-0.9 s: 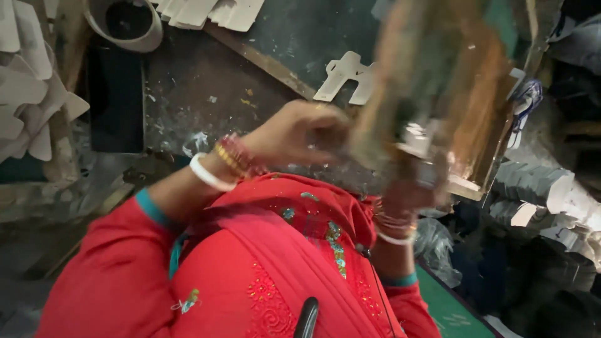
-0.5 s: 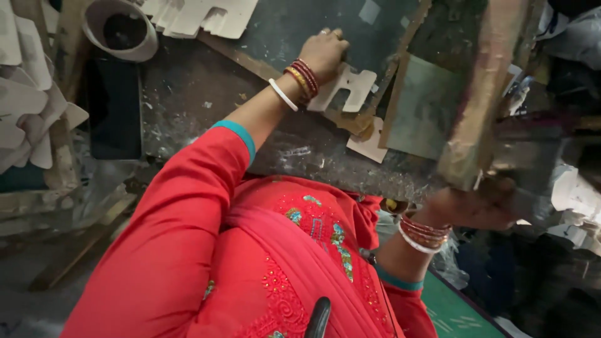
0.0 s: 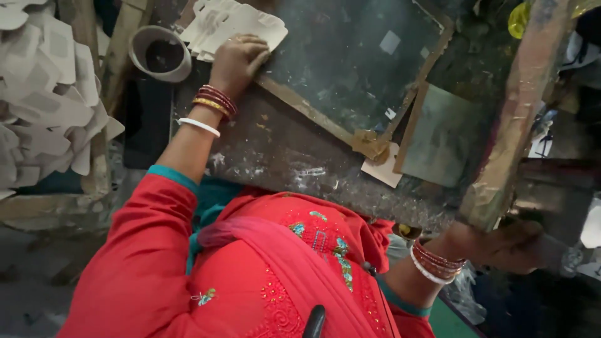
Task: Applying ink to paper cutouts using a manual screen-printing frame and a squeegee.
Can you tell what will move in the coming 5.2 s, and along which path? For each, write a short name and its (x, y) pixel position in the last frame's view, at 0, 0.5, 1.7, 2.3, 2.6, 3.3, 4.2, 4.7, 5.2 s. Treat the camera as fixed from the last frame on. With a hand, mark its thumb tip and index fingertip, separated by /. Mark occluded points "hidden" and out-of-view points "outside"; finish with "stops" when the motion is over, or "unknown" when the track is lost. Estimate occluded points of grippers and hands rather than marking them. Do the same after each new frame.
wooden screen-printing frame: (521, 113) (512, 141) (420, 112) (430, 117) (439, 112) (528, 117) (537, 110) (522, 142) (517, 145)
flat hand squeegee: (559, 207) (562, 200) (367, 93) (354, 138) (376, 151) (570, 192) (559, 193) (568, 208) (572, 196)
white notched paper cutout: (249, 28) (367, 86) hidden hidden (396, 96) (396, 96) hidden hidden hidden
white notched paper cutout: hidden (259, 28) (259, 28) (259, 28) (259, 28) (259, 28) (240, 19) (346, 80) (370, 94)
left hand: (268, 56)/(265, 45) (368, 110)/(377, 102) (305, 164)/(288, 140) (302, 168)/(286, 142) (325, 170)/(307, 149) (348, 55)/(345, 50) (260, 56)/(257, 32) (337, 107)/(354, 100) (367, 122)/(373, 118)
right hand: (532, 227)/(529, 228) (544, 226)/(560, 211) (374, 104)/(371, 89) (349, 156)/(345, 135) (367, 166)/(376, 150) (533, 206)/(560, 214) (517, 216)/(557, 226) (515, 218)/(551, 235) (553, 230)/(576, 217)

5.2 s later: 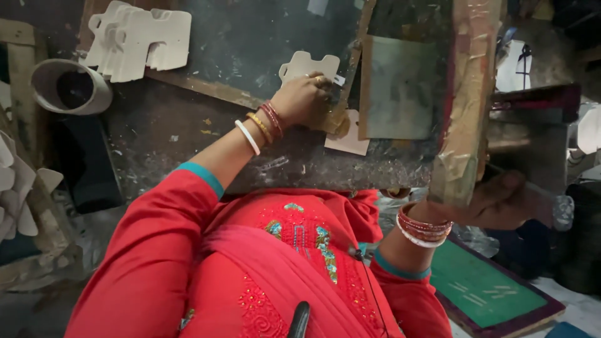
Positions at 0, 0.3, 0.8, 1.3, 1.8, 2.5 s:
wooden screen-printing frame: (470, 94) (450, 84) (377, 73) (379, 83) (382, 78) (487, 78)
flat hand squeegee: (533, 136) (501, 124) (311, 75) (314, 97) (318, 134) (546, 144)
white notched paper cutout: (310, 77) (311, 79) (315, 80) (319, 80) (324, 81) (305, 77)
left hand: (322, 104)/(328, 98) (319, 115)/(331, 112) (272, 161)/(248, 141) (271, 166)/(246, 145) (278, 163)/(263, 144) (299, 52)/(294, 46)
right hand: (520, 176)/(543, 156) (489, 159)/(503, 138) (327, 84)/(318, 71) (314, 112)/(304, 95) (317, 154)/(312, 136) (502, 173)/(513, 168)

